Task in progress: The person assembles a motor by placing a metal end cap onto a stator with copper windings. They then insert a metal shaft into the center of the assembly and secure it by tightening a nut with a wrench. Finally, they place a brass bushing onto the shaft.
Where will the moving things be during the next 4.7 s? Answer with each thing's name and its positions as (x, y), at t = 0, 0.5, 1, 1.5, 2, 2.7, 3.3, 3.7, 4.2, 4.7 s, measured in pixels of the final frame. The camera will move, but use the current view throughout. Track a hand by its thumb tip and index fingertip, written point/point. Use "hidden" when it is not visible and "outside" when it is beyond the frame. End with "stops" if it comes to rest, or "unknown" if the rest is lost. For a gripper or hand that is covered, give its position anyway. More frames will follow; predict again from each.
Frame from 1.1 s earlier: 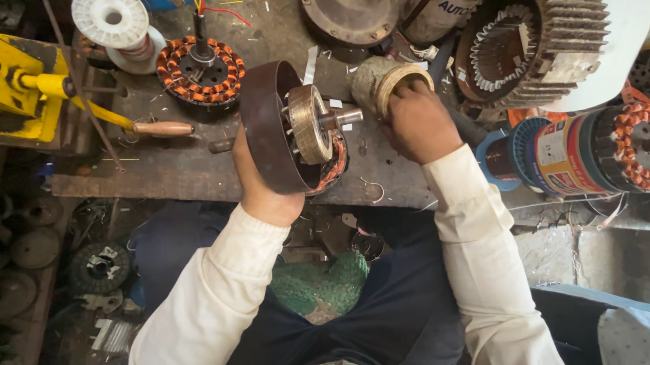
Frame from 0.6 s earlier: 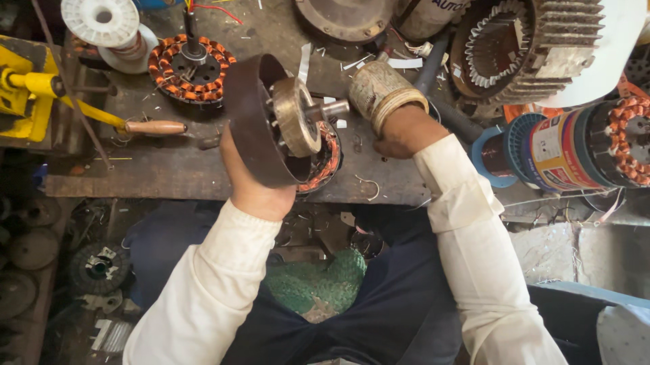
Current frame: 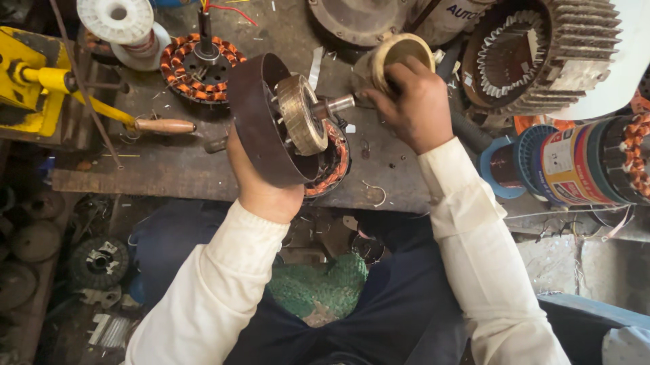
dark motor end cap with rotor and shaft: (281, 119) (264, 114) (254, 112) (257, 112) (263, 114) (277, 117) (270, 120) (287, 126) (308, 127) (316, 128)
cream plastic grease jar: (393, 69) (358, 77) (354, 79) (372, 83) (387, 113) (392, 94) stops
left hand: (249, 102)/(272, 88) (230, 97)/(249, 77) (220, 98)/(244, 78) (224, 99)/(251, 82) (234, 99)/(256, 81) (246, 105)/(266, 87) (233, 87)/(254, 71) (249, 83)/(281, 81) (281, 89)/(313, 93) (311, 109)/(324, 98)
right hand: (368, 95)/(385, 78) (365, 97)/(374, 80) (386, 74)/(390, 58) (352, 123)/(370, 104) (370, 167)/(363, 127) (402, 97)/(406, 85) (419, 89)/(424, 76) (413, 89)/(418, 83) (376, 126)/(383, 118) (369, 145)/(379, 111)

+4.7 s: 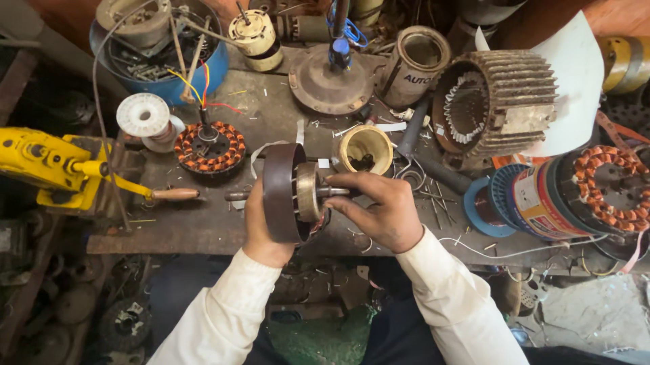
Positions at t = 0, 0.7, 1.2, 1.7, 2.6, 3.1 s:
dark motor end cap with rotor and shaft: (290, 193) (191, 174) (201, 173) (256, 172) (276, 183) (251, 172)
cream plastic grease jar: (364, 154) (344, 133) (270, 93) (258, 102) stops
left hand: (284, 179)/(296, 169) (141, 150)/(159, 127) (152, 156)/(168, 133) (221, 149)/(250, 139) (232, 159)/(278, 155) (213, 186)/(205, 158)
right hand: (330, 204)/(333, 177) (340, 160)/(356, 139) (268, 112)/(283, 92) (307, 184)/(306, 151) (364, 151)/(353, 202) (292, 231)/(308, 206)

